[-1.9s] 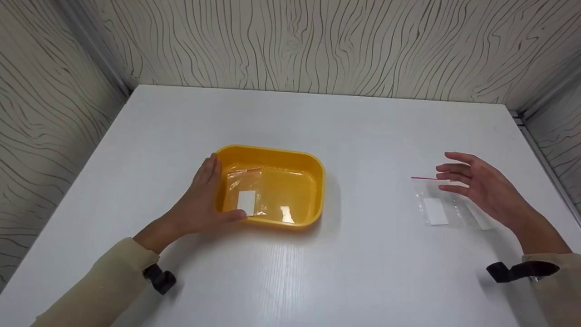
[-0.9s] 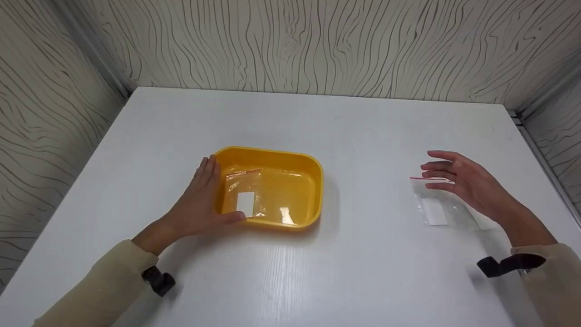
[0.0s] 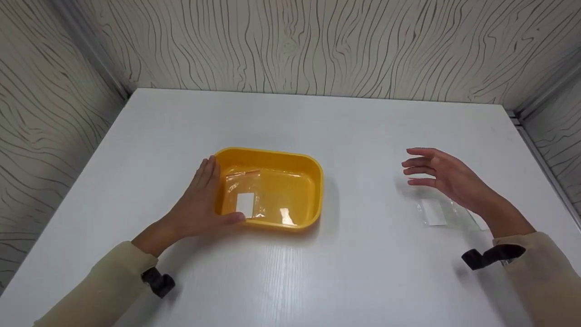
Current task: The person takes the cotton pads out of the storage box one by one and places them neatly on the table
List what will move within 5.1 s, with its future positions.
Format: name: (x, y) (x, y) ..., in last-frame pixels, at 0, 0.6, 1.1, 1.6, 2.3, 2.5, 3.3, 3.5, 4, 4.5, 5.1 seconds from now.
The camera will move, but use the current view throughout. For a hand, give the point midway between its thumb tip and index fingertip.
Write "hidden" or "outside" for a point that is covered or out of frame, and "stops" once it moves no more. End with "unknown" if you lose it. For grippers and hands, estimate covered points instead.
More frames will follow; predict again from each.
right hand: (424, 164) (412, 164) (404, 161) (389, 157) (369, 155) (363, 154) (346, 157) (339, 158) (325, 159) (317, 160) (304, 158)

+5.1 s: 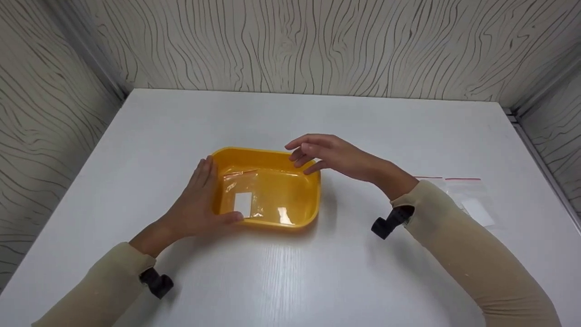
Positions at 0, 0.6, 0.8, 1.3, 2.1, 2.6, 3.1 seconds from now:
right hand: (301, 157) (288, 158) (285, 157) (276, 159) (263, 164) (259, 168) (253, 181)

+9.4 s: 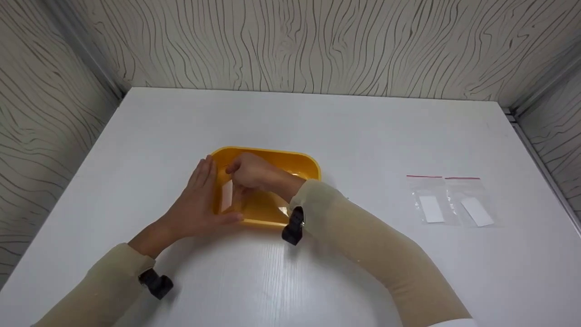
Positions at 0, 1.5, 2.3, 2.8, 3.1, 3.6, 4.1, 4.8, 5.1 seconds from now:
clear zip bag with white cotton pad: (229, 189) (242, 182) (253, 178) (257, 177) (260, 174) (265, 172) (271, 172) (281, 173) (285, 173)
right hand: (239, 186) (250, 179) (260, 178) (266, 177) (268, 176) (272, 172) (279, 172) (289, 173) (292, 173)

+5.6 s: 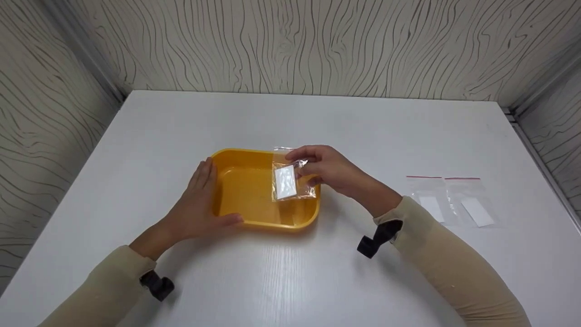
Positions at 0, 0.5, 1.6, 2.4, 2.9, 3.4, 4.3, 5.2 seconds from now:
clear zip bag with white cotton pad: (292, 174) (304, 175) (327, 179) (346, 182) (360, 186) (374, 190) (393, 195) (395, 197)
right hand: (299, 175) (311, 176) (333, 179) (351, 183) (365, 187) (377, 191) (396, 194) (401, 187)

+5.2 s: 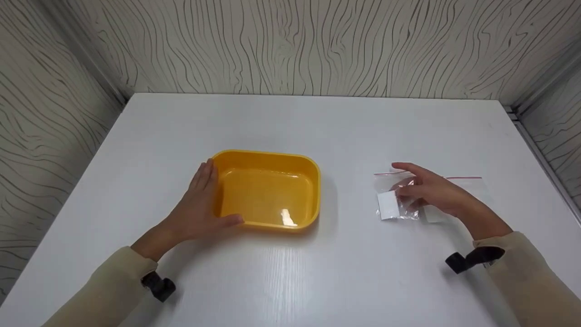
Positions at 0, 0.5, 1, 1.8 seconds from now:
right hand: (401, 187) (403, 188) (408, 191) (415, 194)

